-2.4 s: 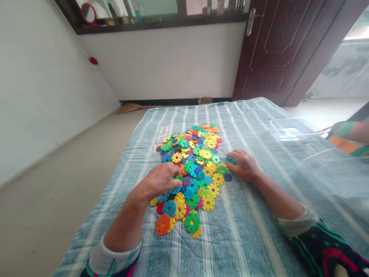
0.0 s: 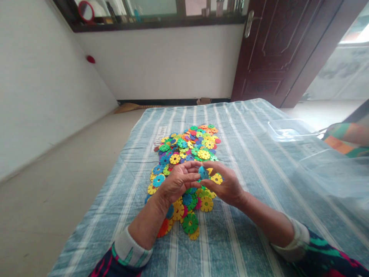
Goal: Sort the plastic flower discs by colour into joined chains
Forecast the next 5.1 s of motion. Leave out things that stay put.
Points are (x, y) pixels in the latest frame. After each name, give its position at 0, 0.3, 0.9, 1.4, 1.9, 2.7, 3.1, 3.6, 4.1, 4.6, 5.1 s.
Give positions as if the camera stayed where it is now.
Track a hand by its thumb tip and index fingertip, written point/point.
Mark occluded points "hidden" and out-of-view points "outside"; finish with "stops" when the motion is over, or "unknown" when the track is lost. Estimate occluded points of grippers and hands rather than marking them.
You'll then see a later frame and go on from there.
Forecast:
light blue flower disc: (203, 172) (205, 175) (216, 163) (214, 165) (210, 170) (204, 172) (207, 166) (237, 122) (233, 119) (232, 119) (235, 122)
light blue flower disc: hidden hidden (190, 169) (193, 169) (194, 170) (203, 172) (207, 166) (237, 122) (233, 120) (232, 120) (235, 122)
left hand: (203, 177)/(202, 166) (205, 178)/(203, 168) (188, 176)/(186, 178) (194, 176)/(193, 173) (193, 169)/(189, 174) (202, 171)/(198, 175) (200, 167)/(198, 173) (159, 155)/(160, 156) (153, 156)/(154, 159) stops
right hand: (203, 182)/(201, 166) (203, 181)/(201, 169) (212, 168)/(213, 157) (211, 170)/(212, 159) (208, 175)/(206, 164) (202, 180)/(199, 165) (206, 173)/(201, 160) (238, 124)/(237, 115) (232, 121)/(234, 114) (231, 121)/(234, 115) (218, 131)/(218, 127)

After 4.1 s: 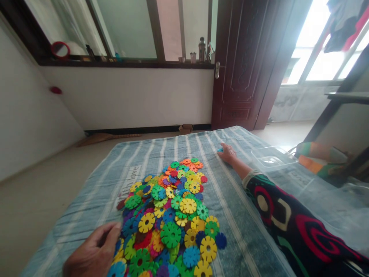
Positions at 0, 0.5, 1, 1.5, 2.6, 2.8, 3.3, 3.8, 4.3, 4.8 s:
light blue flower disc: (116, 271) (116, 271) (116, 271) (116, 271) (135, 266) (144, 247) (156, 220) (144, 240) (148, 233) (150, 235)
left hand: (116, 227)/(118, 231) (117, 228)/(118, 232) (118, 231)/(121, 232) (114, 233)/(119, 235) (126, 234)/(128, 233) (133, 236)/(133, 232) (124, 231)/(123, 235) (143, 229)/(143, 232) (144, 226)/(144, 223) (150, 229)/(146, 220)
right hand: (220, 153)/(220, 145) (219, 152)/(220, 145) (207, 169)/(206, 163) outside/(138, 273) (135, 272)/(133, 264) (146, 253)/(143, 237) (160, 225)/(158, 207) (147, 242)/(143, 225) (141, 243)/(145, 225) (148, 235)/(144, 222)

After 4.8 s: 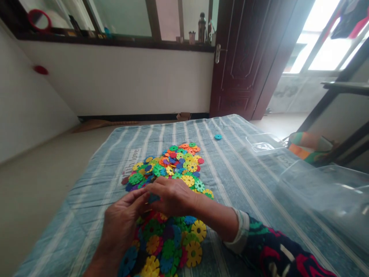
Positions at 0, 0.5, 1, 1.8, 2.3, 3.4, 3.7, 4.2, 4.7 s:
light blue flower disc: (153, 199) (185, 157) (219, 138) (218, 137) (220, 142) stops
light blue flower disc: (191, 219) (191, 219) (191, 219) (191, 219) (191, 219) hidden hidden (173, 220) (173, 226)
left hand: (152, 196)/(148, 191) (150, 191)/(148, 188) (125, 192)/(126, 192) (127, 194)/(127, 194) (126, 198)/(128, 196) (130, 198)/(133, 197) stops
right hand: (150, 201)/(146, 191) (188, 157)/(186, 155) (222, 139)/(220, 135) (221, 140)/(222, 136) (220, 149)/(219, 146) (180, 234)/(173, 229) (178, 227)/(177, 228) (175, 226)/(176, 227) (180, 206)/(179, 209)

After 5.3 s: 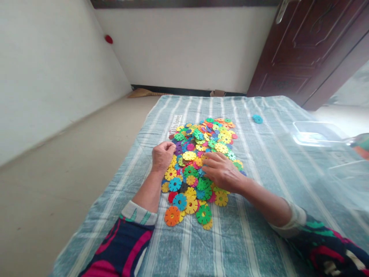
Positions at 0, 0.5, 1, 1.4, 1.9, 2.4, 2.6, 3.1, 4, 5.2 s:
light blue flower disc: (205, 172) (204, 175) (204, 172) (205, 171) (203, 171) (212, 157) (212, 158) (254, 121) (256, 119) (257, 119)
light blue flower disc: (175, 185) (175, 185) (175, 185) (178, 187) (198, 171) (208, 159) (209, 160) (254, 122) (256, 120) (257, 119)
left hand: (174, 146)/(176, 147) (175, 147)/(176, 148) (174, 178)/(170, 178) (174, 189)/(171, 187) (195, 167)/(189, 171) (209, 155)/(205, 161) (211, 158)/(207, 164) (198, 144)/(196, 146) (188, 143)/(186, 145) (191, 150)/(188, 154)
right hand: (204, 174)/(205, 175) (205, 173)/(208, 176) (208, 168)/(211, 173) (210, 166)/(210, 172) (206, 165)/(205, 171) (209, 153)/(210, 159) (209, 156)/(210, 161) (256, 121)/(255, 123) (259, 118)/(260, 121) (251, 127)/(253, 127)

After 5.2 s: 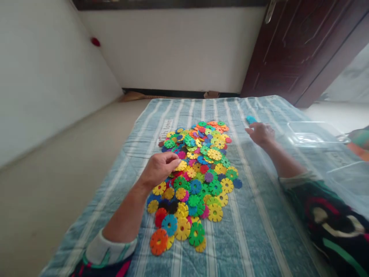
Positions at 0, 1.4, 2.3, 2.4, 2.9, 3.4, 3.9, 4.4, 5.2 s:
light blue flower disc: (170, 225) (214, 151) (260, 125) (259, 123) (253, 122) (253, 125) stops
left hand: (181, 161)/(179, 164) (184, 170)/(186, 167) (192, 162)/(192, 161) (191, 161)/(191, 161) (187, 159)/(187, 158) (192, 171)/(193, 172) (196, 192)/(201, 190) (163, 176)/(166, 179) (151, 167)/(157, 170)
right hand: (246, 130)/(248, 130) (215, 149)/(217, 154) (261, 127)/(258, 129) (260, 125)/(257, 127) (256, 122)/(255, 122) (244, 130)/(241, 131) (195, 168)/(194, 166) (199, 165)/(197, 165) (179, 193)/(178, 181)

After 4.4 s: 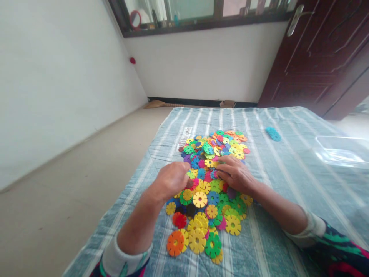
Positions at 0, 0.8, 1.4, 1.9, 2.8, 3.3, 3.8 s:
blue flower disc: hidden hidden (186, 159) (189, 159) (194, 163) (195, 163) (202, 163)
left hand: (184, 178)/(186, 181) (173, 169)/(178, 172) (185, 159)/(186, 154) (190, 159)/(190, 155) (195, 163)/(193, 159) (195, 162)/(194, 158) (203, 164)/(201, 159)
right hand: (218, 172)/(215, 171) (198, 197)/(197, 185) (199, 190)/(204, 182) (194, 203)/(201, 197) (222, 173)/(223, 178) (224, 173)/(220, 176) (216, 172)/(210, 167)

